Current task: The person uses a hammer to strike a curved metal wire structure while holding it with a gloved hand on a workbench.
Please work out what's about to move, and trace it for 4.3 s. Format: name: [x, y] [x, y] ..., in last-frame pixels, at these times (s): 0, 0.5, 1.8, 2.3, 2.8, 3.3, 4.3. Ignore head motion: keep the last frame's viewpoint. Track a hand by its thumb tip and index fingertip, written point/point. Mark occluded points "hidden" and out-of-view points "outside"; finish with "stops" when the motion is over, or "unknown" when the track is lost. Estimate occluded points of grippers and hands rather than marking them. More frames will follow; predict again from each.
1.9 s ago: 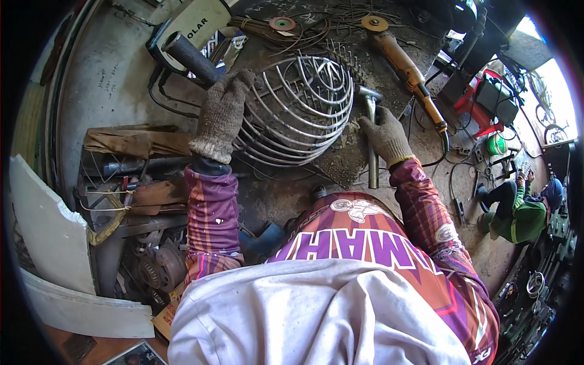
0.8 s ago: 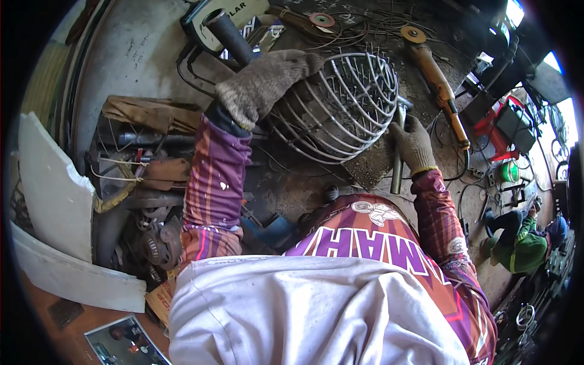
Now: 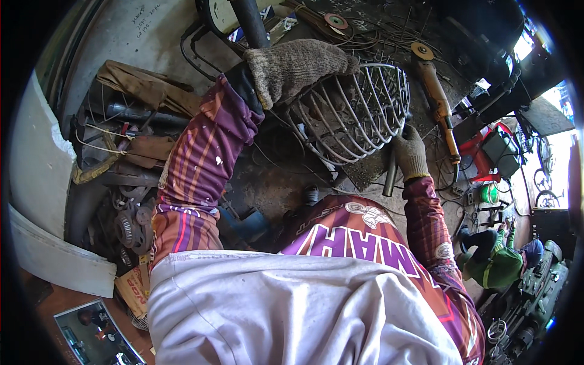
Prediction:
curved metal wire cage: [351, 113] [361, 115] [360, 133] [352, 133] [359, 137] [357, 132] [367, 141]
steel hammer: [397, 151] [395, 157] [402, 165] [385, 161] [411, 167] [417, 149] [404, 166]
left hand: [334, 67]/[349, 61] [353, 68]/[358, 68] [334, 110]/[324, 115] [322, 113]/[316, 115] [335, 116]/[319, 121] [329, 105]/[318, 114] [346, 107]/[336, 118]
right hand: [391, 129]/[398, 127] [392, 130]/[399, 129] [404, 183]/[395, 174] [389, 178]/[379, 170] [407, 181]/[393, 169] [425, 161]/[399, 152] [409, 184]/[394, 175]

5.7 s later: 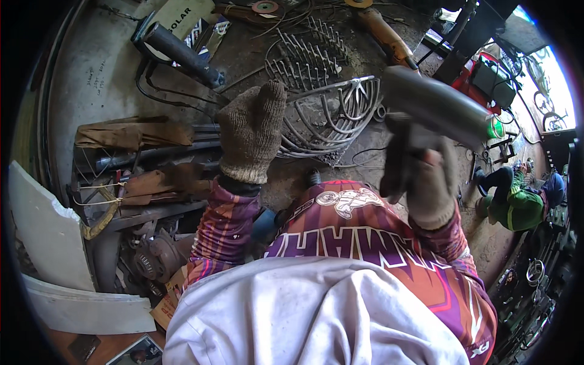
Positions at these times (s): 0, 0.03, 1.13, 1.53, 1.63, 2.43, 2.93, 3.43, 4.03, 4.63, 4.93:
curved metal wire cage: [324, 117] [323, 117] [329, 103] [324, 99] [322, 99] [323, 85] [319, 86] [326, 93] [331, 102] [330, 88] [328, 94]
steel hammer: [427, 123] [450, 127] [497, 162] [403, 126] [391, 120] [417, 118] [415, 122] [407, 121] [423, 113] [408, 124] [387, 116]
left hand: [276, 88]/[275, 100] [276, 88]/[275, 100] [266, 81]/[270, 91] [260, 70]/[262, 80] [266, 73]/[265, 83] [241, 57]/[251, 68] [230, 65]/[242, 69] [256, 63]/[266, 71] [274, 71]/[275, 83] [268, 62]/[263, 59] [284, 64]/[281, 69]
right hand: [406, 148]/[381, 123] [425, 154]/[396, 121] [444, 166]/[402, 149] [401, 150]/[375, 139] [396, 147]/[371, 133] [422, 139]/[379, 136] [418, 143]/[385, 135] [412, 142]/[382, 134] [429, 148]/[392, 128] [411, 147]/[374, 142] [410, 144]/[375, 133]

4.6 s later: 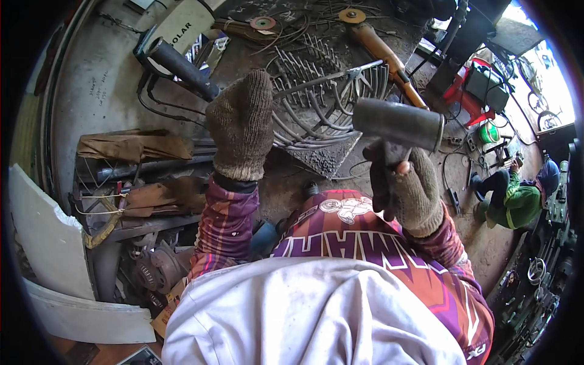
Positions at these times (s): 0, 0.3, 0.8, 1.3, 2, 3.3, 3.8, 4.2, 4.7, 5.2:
curved metal wire cage: [324, 106] [322, 112] [326, 105] [328, 115] [330, 106] [336, 108] [333, 104] [323, 106] [330, 111] [327, 107]
steel hammer: [396, 137] [377, 131] [405, 138] [385, 130] [382, 132] [515, 190] [399, 134] [412, 128] [372, 136] [384, 144]
left hand: [266, 83]/[261, 80] [281, 85]/[278, 89] [275, 83]/[271, 92] [287, 84]/[281, 92] [291, 74]/[285, 90] [289, 79]/[282, 90] [292, 65]/[282, 86] [272, 74]/[271, 78] [300, 81]/[287, 94] [301, 89]/[283, 114]
right hand: [400, 159]/[366, 155] [398, 156]/[366, 147] [398, 169]/[370, 162] [386, 156]/[368, 149] [382, 156]/[366, 145] [432, 201]/[406, 167] [397, 155]/[377, 137] [413, 149]/[386, 138] [372, 158]/[363, 142] [379, 178]/[376, 167]

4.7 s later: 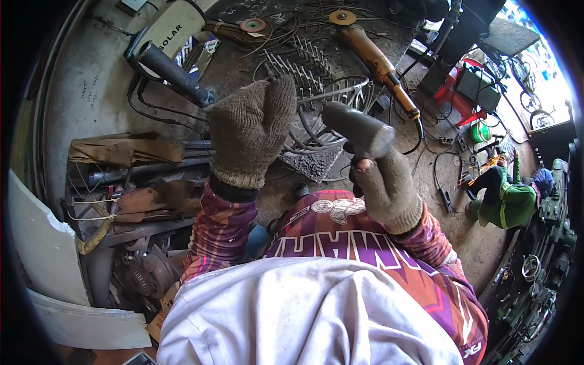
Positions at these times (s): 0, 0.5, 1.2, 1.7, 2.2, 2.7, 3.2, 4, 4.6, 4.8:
curved metal wire cage: [318, 116] [315, 112] [321, 113] [330, 110] [338, 111] [342, 116] [342, 118] [327, 118] [313, 131] [314, 132]
steel hammer: [360, 141] [373, 148] [432, 155] [386, 149] [490, 248] [395, 158] [438, 143] [426, 120] [398, 118] [394, 118]
left hand: [287, 85]/[275, 98] [288, 94]/[270, 119] [293, 84]/[276, 102] [302, 81]/[282, 100] [314, 80]/[294, 96] [311, 80]/[292, 93] [303, 84]/[292, 98] [282, 75]/[275, 91] [283, 83]/[273, 103] [292, 85]/[278, 103]
right hand: [360, 162]/[352, 146] [368, 182]/[365, 171] [389, 188]/[383, 158] [374, 172]/[368, 149] [396, 189]/[389, 159] [382, 180]/[376, 160] [440, 173]/[398, 152] [419, 139]/[397, 133] [390, 129]/[381, 130] [385, 131]/[377, 133]

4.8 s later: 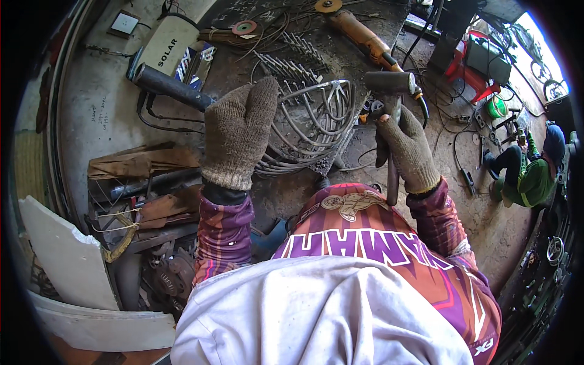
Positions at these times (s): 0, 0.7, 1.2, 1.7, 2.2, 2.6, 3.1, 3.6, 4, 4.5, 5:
curved metal wire cage: [303, 126] [335, 131] [335, 129] [325, 126] [315, 125] [295, 122] [309, 124] [308, 117] [307, 128] [305, 137] [310, 128]
steel hammer: [391, 100] [393, 105] [385, 99] [379, 98] [370, 143] [390, 155] [355, 145] [384, 144] [398, 124] [398, 117] [448, 147]
left hand: [271, 83]/[265, 103] [326, 108]/[300, 122] [327, 111]/[301, 121] [315, 137]/[299, 137] [295, 118]/[277, 127] [268, 112]/[255, 127] [279, 114]/[261, 130] [264, 104]/[250, 119] [247, 106]/[245, 121] [254, 107]/[249, 129] [284, 110]/[264, 134]
right hand: [382, 116]/[376, 118] [374, 125]/[376, 120] [360, 133]/[367, 103] [355, 133]/[363, 105] [370, 171]/[366, 156] [368, 176]/[360, 153] [356, 174]/[357, 152] [376, 169]/[368, 142] [390, 145]/[377, 131] [393, 133]/[383, 131] [413, 182]/[404, 171]

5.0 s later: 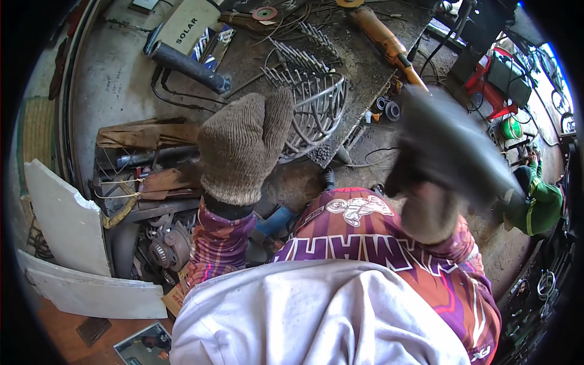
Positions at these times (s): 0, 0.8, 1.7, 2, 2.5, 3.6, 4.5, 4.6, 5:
curved metal wire cage: [310, 117] [308, 108] [299, 108] [309, 131] [307, 123] [299, 115] [314, 125] [309, 127] [296, 123]
steel hammer: [447, 155] [381, 138] [397, 115] [407, 83] [369, 68] [363, 61] [405, 91] [401, 107] [387, 132]
left hand: [287, 97]/[265, 118] [275, 90]/[258, 103] [250, 89]/[238, 101] [263, 100]/[257, 107] [273, 82]/[269, 99] [265, 78]/[263, 71] [289, 90]/[263, 100] [288, 92]/[261, 100] [283, 83]/[252, 91]
right hand: [405, 184]/[398, 172] [369, 166]/[366, 140] [371, 141]/[373, 110] [370, 108]/[379, 78] [349, 94]/[354, 78] [340, 87]/[347, 68] [389, 101]/[388, 100] [393, 115]/[390, 113] [385, 147]/[385, 144]

